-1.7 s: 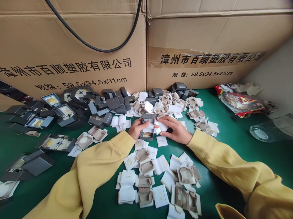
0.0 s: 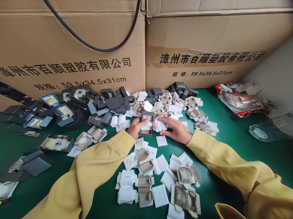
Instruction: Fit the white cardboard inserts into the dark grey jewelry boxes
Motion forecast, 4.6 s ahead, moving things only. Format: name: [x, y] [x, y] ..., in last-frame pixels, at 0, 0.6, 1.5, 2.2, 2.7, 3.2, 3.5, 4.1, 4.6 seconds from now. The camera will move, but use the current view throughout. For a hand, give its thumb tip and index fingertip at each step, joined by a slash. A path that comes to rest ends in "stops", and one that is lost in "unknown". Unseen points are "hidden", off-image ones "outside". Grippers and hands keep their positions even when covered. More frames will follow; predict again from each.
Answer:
white cardboard insert: [160, 125] [160, 125] [161, 123] [160, 120] [161, 120] [166, 115] [162, 122] [159, 129] [158, 129]
left hand: [149, 119]/[152, 118] [149, 119]/[152, 118] [149, 118]/[151, 116] [149, 118]/[150, 119] [149, 117]/[149, 115] [150, 123]/[150, 120] [152, 123]/[148, 119] [155, 131]/[150, 121] [155, 132]/[151, 120]
right hand: [161, 133]/[158, 120] [160, 131]/[158, 119] [161, 129]/[159, 118] [163, 127]/[161, 116] [163, 128]/[161, 115] [167, 123]/[168, 111] [163, 130]/[163, 117] [160, 136]/[158, 123] [159, 135]/[157, 124]

